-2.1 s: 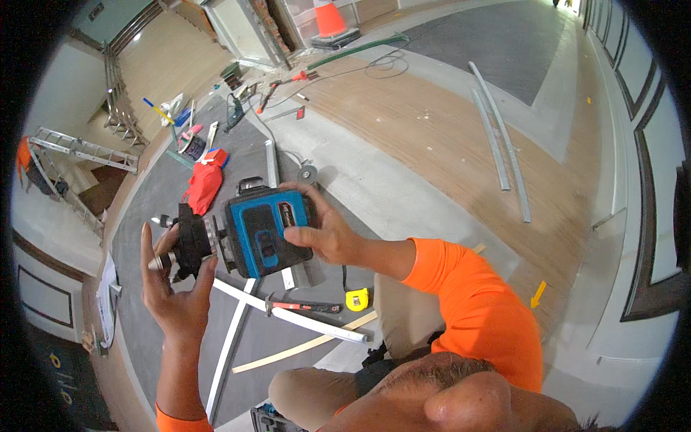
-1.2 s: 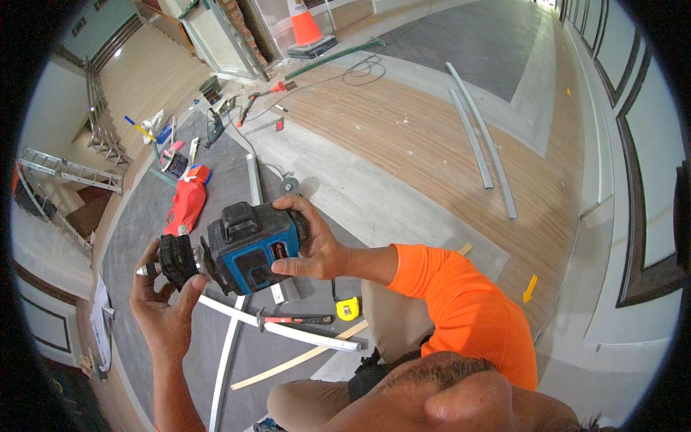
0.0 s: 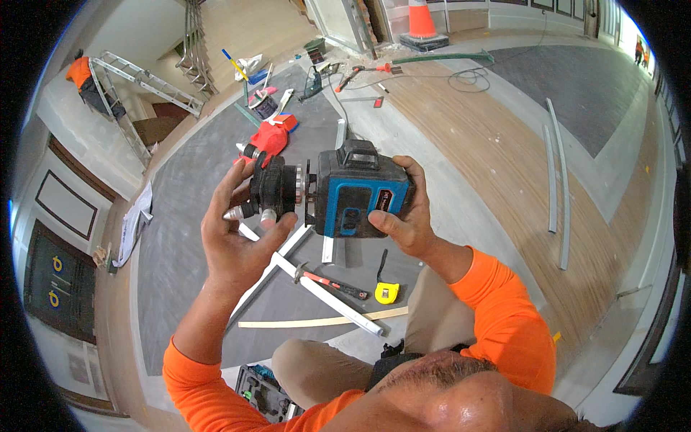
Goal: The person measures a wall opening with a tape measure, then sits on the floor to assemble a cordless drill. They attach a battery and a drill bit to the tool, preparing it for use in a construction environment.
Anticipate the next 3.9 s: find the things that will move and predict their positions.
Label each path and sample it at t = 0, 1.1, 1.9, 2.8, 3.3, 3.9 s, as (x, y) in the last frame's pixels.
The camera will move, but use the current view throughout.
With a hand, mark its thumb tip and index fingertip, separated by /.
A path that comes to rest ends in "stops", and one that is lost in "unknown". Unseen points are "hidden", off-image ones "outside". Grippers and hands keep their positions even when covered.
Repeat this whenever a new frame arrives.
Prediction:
blue and black laser level with base: (351, 194) (350, 191) (339, 209) (340, 207) (342, 204) (351, 215)
left hand: (287, 216)/(244, 157) (283, 214)/(226, 165) (293, 219)/(273, 191) (297, 215)/(272, 184) (300, 212)/(266, 180) (310, 225)/(332, 229)
right hand: (372, 217)/(394, 157) (375, 202)/(387, 153) (362, 225)/(375, 169) (362, 210)/(370, 168) (361, 209)/(370, 165) (355, 207)/(361, 169)

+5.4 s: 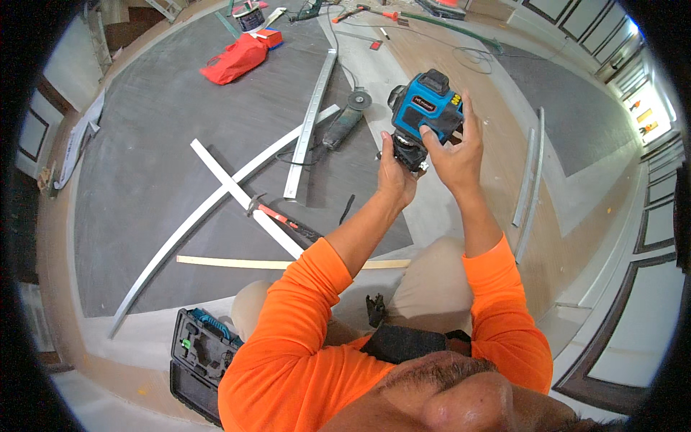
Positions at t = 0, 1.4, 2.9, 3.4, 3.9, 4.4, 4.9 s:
blue and black laser level with base: (425, 113) (418, 123) (462, 196) (474, 197) (490, 204) (502, 217) (529, 213)
longer grey metal channel: (537, 186) (537, 186) (547, 167) (587, 230) stops
shorter grey metal channel: (527, 178) hidden (537, 177) (588, 203) stops
left hand: (383, 134)/(410, 128) (388, 128)/(419, 140) (457, 183)/(479, 194) (476, 194)/(484, 205) (478, 217)/(475, 219) (490, 201)/(483, 219) (429, 164)/(413, 174)
right hand: (427, 130)/(468, 94) (436, 151)/(452, 126) (531, 234)/(545, 225) (519, 213)/(520, 198) (514, 226)/(513, 187) (512, 230)/(525, 209) (520, 220)/(539, 213)

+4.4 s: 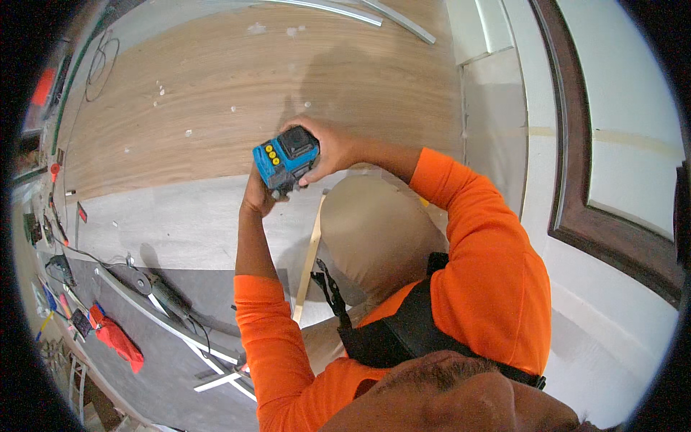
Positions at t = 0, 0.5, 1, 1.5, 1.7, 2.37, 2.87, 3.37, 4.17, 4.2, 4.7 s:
blue and black laser level with base: (286, 159) (304, 84) (312, 72) (306, 76) (307, 77) (321, 77) (319, 68) (312, 91) hidden hidden hidden
left hand: (260, 157)/(284, 162) (201, 227)/(212, 227) (196, 310)/(204, 306) (213, 339)/(220, 333) (222, 342)/(227, 335) (272, 351)/(266, 359) (284, 363)/(280, 368) (299, 365)/(299, 371) (362, 401)/(365, 402) (365, 400)/(368, 401) (381, 388)/(379, 392)
right hand: (307, 184)/(285, 132) (308, 107)/(314, 63) (312, 88)/(321, 52) (311, 86)/(316, 56) (312, 77)/(318, 47) (329, 67)/(343, 31) (331, 58)/(332, 40) (305, 50)/(315, 15) (146, 229)/(128, 215) (147, 234)/(130, 220) (162, 259)/(144, 249)

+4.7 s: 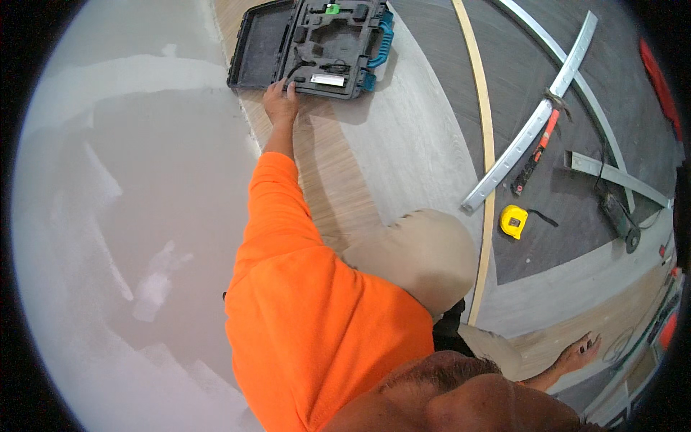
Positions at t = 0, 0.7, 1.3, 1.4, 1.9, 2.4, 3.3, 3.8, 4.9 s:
small black remote control: (286, 84) (431, 162) (565, 279) (546, 332) (508, 365) (504, 365) (460, 353) (465, 361) (494, 373)
left hand: (288, 89)/(284, 78) (280, 71)/(277, 64) (569, 275)/(570, 265) (550, 331)/(550, 320) (511, 363)/(509, 355) (506, 363)/(507, 354) (494, 342)/(499, 330) (499, 334)/(503, 321) (531, 334)/(530, 318)
right hand: (591, 334)/(601, 334) (540, 352)/(546, 353) (506, 343)/(510, 336) (504, 352)/(509, 343) (500, 372)/(508, 362) (500, 367)/(510, 360) (461, 355)/(461, 348) (466, 362)/(465, 358) (492, 375)/(495, 372)

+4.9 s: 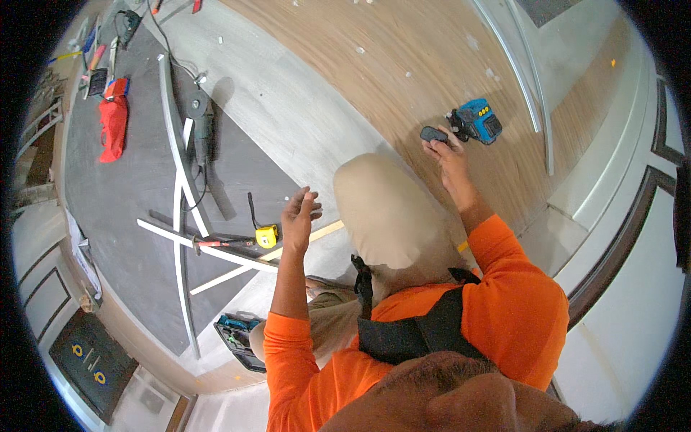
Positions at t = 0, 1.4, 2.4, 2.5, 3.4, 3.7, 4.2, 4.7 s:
blue and black laser level with base: (476, 121) (476, 121) (476, 121) (476, 121) (470, 115) (473, 116) (509, 114) (458, 154)
small black remote control: (434, 135) (448, 181) (445, 175) (447, 174) (410, 189) (408, 200) (400, 207) hidden
left hand: (309, 194)/(309, 188) (437, 194)/(426, 162) (410, 190)/(404, 169) (414, 191)/(406, 169) (405, 180)/(410, 176) (407, 181)/(410, 182) (411, 162)/(411, 176) (390, 180)/(401, 183)
right hand: (434, 141)/(435, 130) (451, 181)/(449, 170) (442, 174)/(439, 166) (443, 175)/(441, 163) (466, 125)/(487, 101) (471, 125)/(487, 106) (517, 119)/(526, 103) (488, 151)/(485, 113)

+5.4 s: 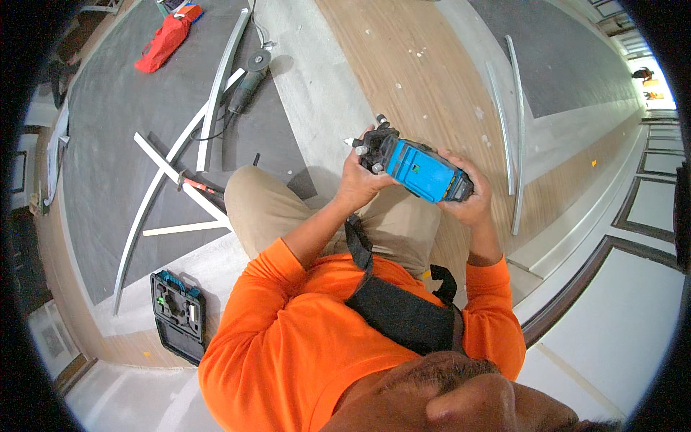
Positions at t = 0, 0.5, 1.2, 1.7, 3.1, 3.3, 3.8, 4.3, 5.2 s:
blue and black laser level with base: (421, 171) (385, 175) (354, 194) (350, 196) (341, 183) (350, 170) (341, 170) (322, 169) (371, 147)
left hand: (404, 175)/(380, 134) (380, 161)/(379, 117) unknown
right hand: (434, 197)/(449, 159) (400, 214)/(408, 182) (353, 235)/(376, 164) (359, 236)/(370, 173) (360, 232)/(364, 153) (370, 214)/(375, 142) (359, 215)/(366, 145) (362, 208)/(355, 147) (389, 133)/(379, 133)

